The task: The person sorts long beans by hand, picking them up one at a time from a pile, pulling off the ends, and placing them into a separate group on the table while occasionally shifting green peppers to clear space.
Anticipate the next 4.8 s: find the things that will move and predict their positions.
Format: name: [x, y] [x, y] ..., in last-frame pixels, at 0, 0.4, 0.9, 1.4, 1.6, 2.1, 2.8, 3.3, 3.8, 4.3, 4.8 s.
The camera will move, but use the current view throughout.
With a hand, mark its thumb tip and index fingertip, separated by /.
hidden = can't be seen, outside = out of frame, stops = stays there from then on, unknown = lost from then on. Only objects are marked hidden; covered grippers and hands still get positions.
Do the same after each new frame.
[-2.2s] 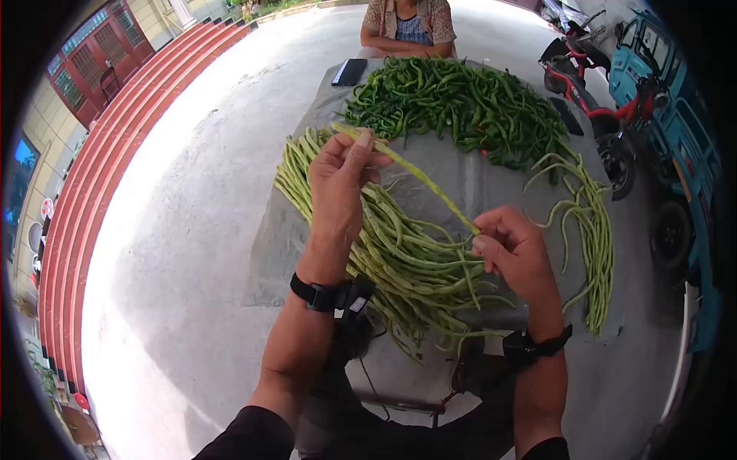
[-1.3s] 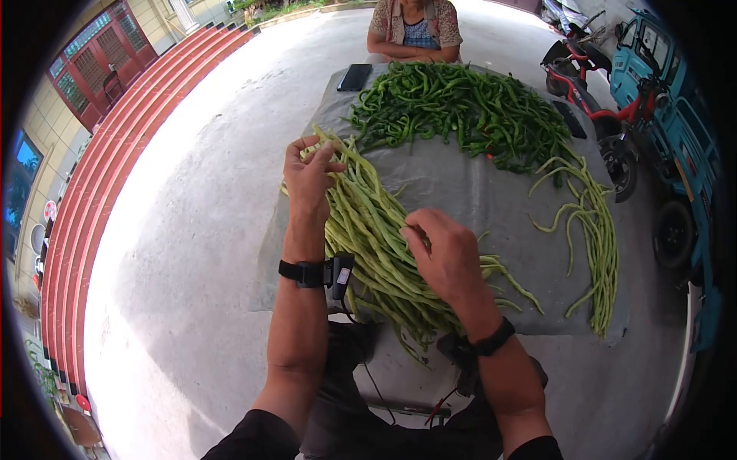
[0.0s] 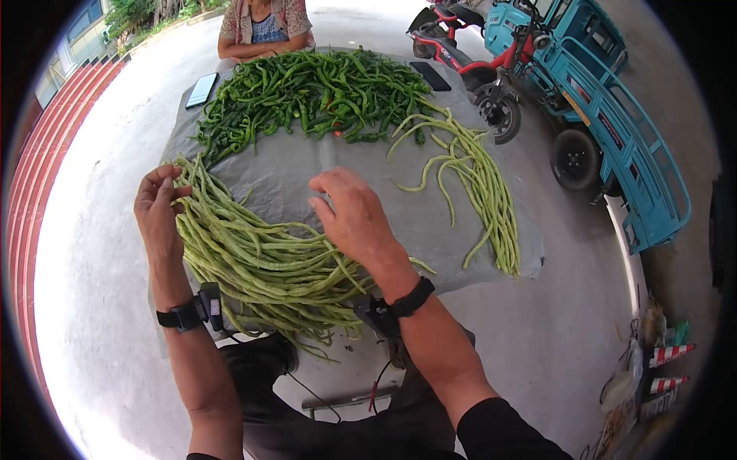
smooth green long bean: hidden hidden [487, 191] [476, 173] [444, 162] [372, 162] [320, 171] [243, 226] [234, 247] [239, 254] [255, 264]
left hand: [167, 175]/[170, 167] [177, 173]/[182, 166] [193, 170]/[196, 164] [220, 170]/[224, 165] [267, 179]/[269, 174] [357, 209]/[346, 170] [221, 167]/[244, 149] [118, 188]/[129, 175] [157, 182]/[153, 181] [171, 192]/[158, 189] [180, 198]/[173, 191]
right hand: [318, 203]/[319, 188] [450, 194]/[457, 185] [494, 213]/[502, 212] [478, 169]/[473, 166] [456, 162]/[446, 154] [375, 179]/[373, 150] [360, 184]/[367, 177] [336, 227]/[337, 220] [291, 250]/[292, 244] [282, 261]/[282, 254] [307, 274]/[313, 262]

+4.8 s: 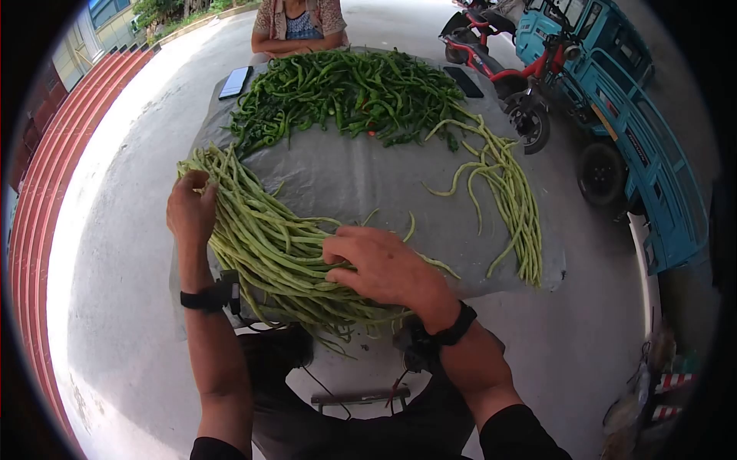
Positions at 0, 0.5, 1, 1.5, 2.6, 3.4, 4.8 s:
light green long bean: hidden hidden [515, 203] [514, 199] [441, 184] [338, 201] [273, 250]
left hand: [211, 185]/[204, 178] [214, 180]/[207, 174] [222, 169]/[216, 167] [232, 165]/[230, 160] [338, 190]/[339, 181] [265, 156]/[286, 158] [200, 180]/[191, 176]
right hand: [336, 269]/[343, 257] [472, 206]/[479, 204] [519, 223]/[520, 218] [523, 211]/[518, 205] [428, 181]/[441, 175] [351, 221]/[353, 204] [320, 261]/[330, 247]

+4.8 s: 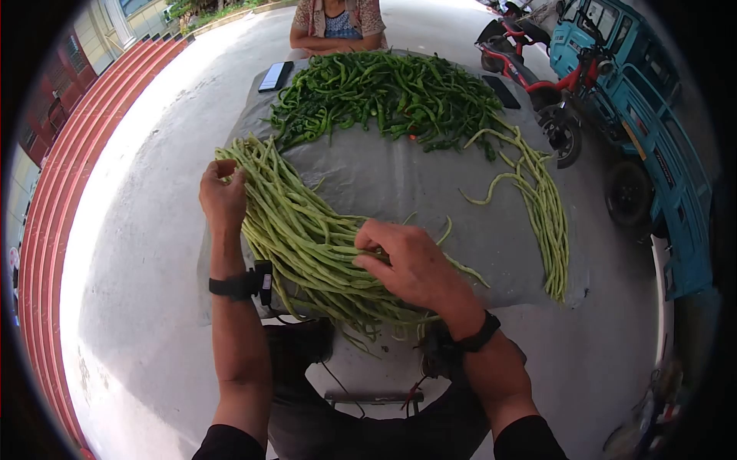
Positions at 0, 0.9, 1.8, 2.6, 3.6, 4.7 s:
long bean with curled tip: [531, 198] [531, 198] [548, 217] [540, 198] [422, 203] [319, 211]
left hand: [240, 169]/[231, 164] [248, 161]/[245, 160] [261, 157]/[258, 156] [351, 179]/[352, 176] [364, 173]/[382, 170] [224, 155]/[229, 147]
right hand: [362, 259]/[372, 246] [551, 233]/[554, 231] [555, 244]/[557, 241] [528, 187]/[530, 176] [431, 210]/[431, 214] [406, 226]/[403, 213]

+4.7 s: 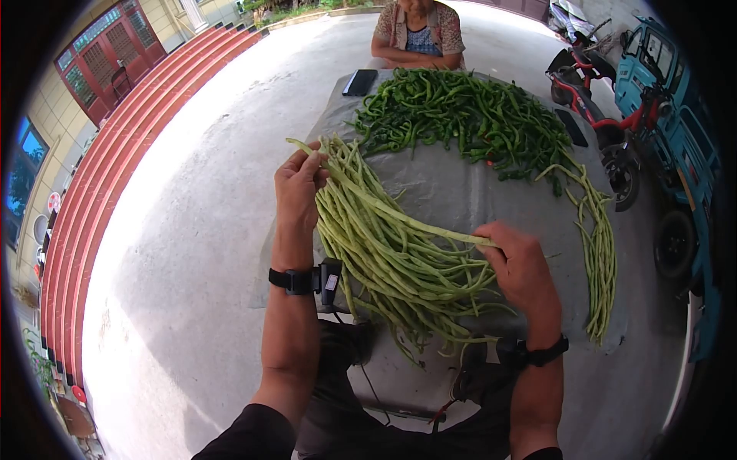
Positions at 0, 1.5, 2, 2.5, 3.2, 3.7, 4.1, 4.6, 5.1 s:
long bean with curled tip: [405, 220] [378, 230] [376, 239] hidden hidden hidden hidden hidden hidden
pale yellowish long bean: hidden hidden hidden hidden [598, 238] [601, 240] [590, 232] [560, 211] [522, 203]
left hand: [316, 151]/[319, 144] [314, 157]/[303, 157] [315, 161]/[311, 160] [321, 157]/[317, 155] [341, 154]/[339, 153] [344, 155]/[343, 154] [363, 157]/[361, 156] [453, 197]/[454, 194] [507, 227]/[504, 236]
right hand: [483, 247]/[483, 235] [423, 262]/[422, 253] [419, 265]/[422, 256] [484, 248]/[493, 237] [607, 282]/[609, 280] [614, 276]/[617, 274] [601, 246]/[602, 242] [570, 228]/[567, 204] [521, 230]/[518, 201]

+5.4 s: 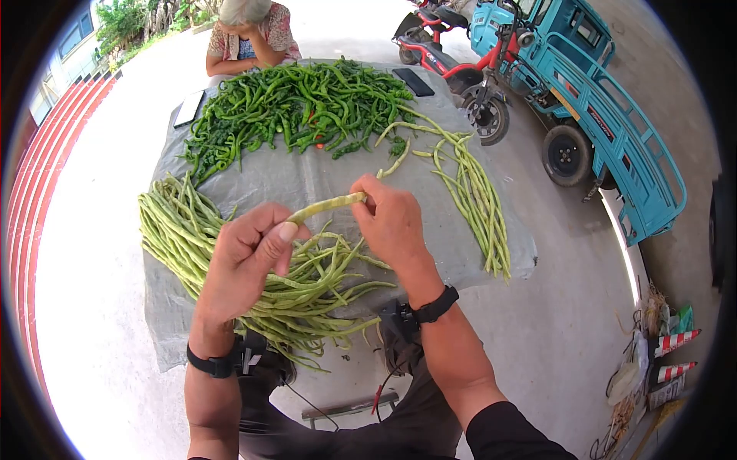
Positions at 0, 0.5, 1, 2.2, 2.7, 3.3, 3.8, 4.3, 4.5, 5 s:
pale yellowish long bean: [358, 197] [321, 186] [309, 189] [210, 187] [198, 186] [223, 177] [265, 203] [326, 241] [323, 243] [305, 236]
short pale bean piece: hidden hidden hidden [399, 208] [397, 211] [400, 204] [409, 193] [331, 233] [323, 232] [261, 200]
left hand: [290, 221]/[302, 237] [201, 192]/[216, 208] [191, 195]/[201, 209] [170, 190]/[187, 179] [163, 194]/[176, 183] [184, 207]/[200, 184] [264, 215]/[251, 202] [340, 254]/[346, 242] [340, 250]/[342, 252] [265, 206]/[295, 227]
right hand: [359, 202]/[361, 197] [416, 191]/[420, 185] [415, 187]/[418, 179] [420, 172]/[420, 171] [414, 178]/[414, 175] [409, 167]/[408, 162] [428, 156]/[426, 148] [331, 201]/[338, 190] [320, 213]/[324, 196] [332, 204]/[326, 190]

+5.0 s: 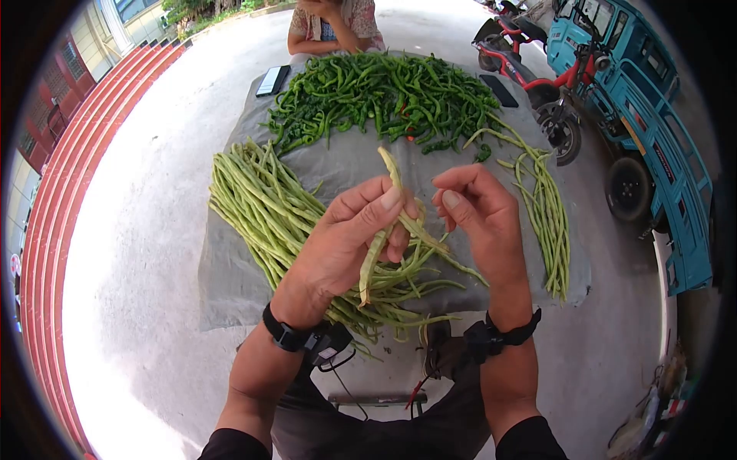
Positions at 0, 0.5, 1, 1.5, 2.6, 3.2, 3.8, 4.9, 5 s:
pale yellowish long bean: [408, 223] [417, 241] [453, 204] [464, 212] [495, 188] [489, 183] [430, 204] [293, 225] [283, 235]
short pale bean piece: [395, 178] [405, 190] [315, 158] [260, 176] hidden [262, 188] stops
left hand: [390, 186]/[412, 212] [405, 213]/[420, 226] [314, 160]/[331, 171] [250, 156]/[254, 171] [264, 156]/[267, 159] [435, 231]/[445, 228] [332, 161]/[355, 157] [208, 159]/[201, 170] [204, 162]/[197, 173]
right hand: [445, 197]/[439, 183] [418, 231]/[420, 216] [452, 207]/[458, 204] [465, 204]/[472, 204] [503, 172]/[504, 179] [520, 172]/[516, 165] [492, 193]/[491, 184] [341, 252]/[326, 237] [326, 267]/[311, 253]

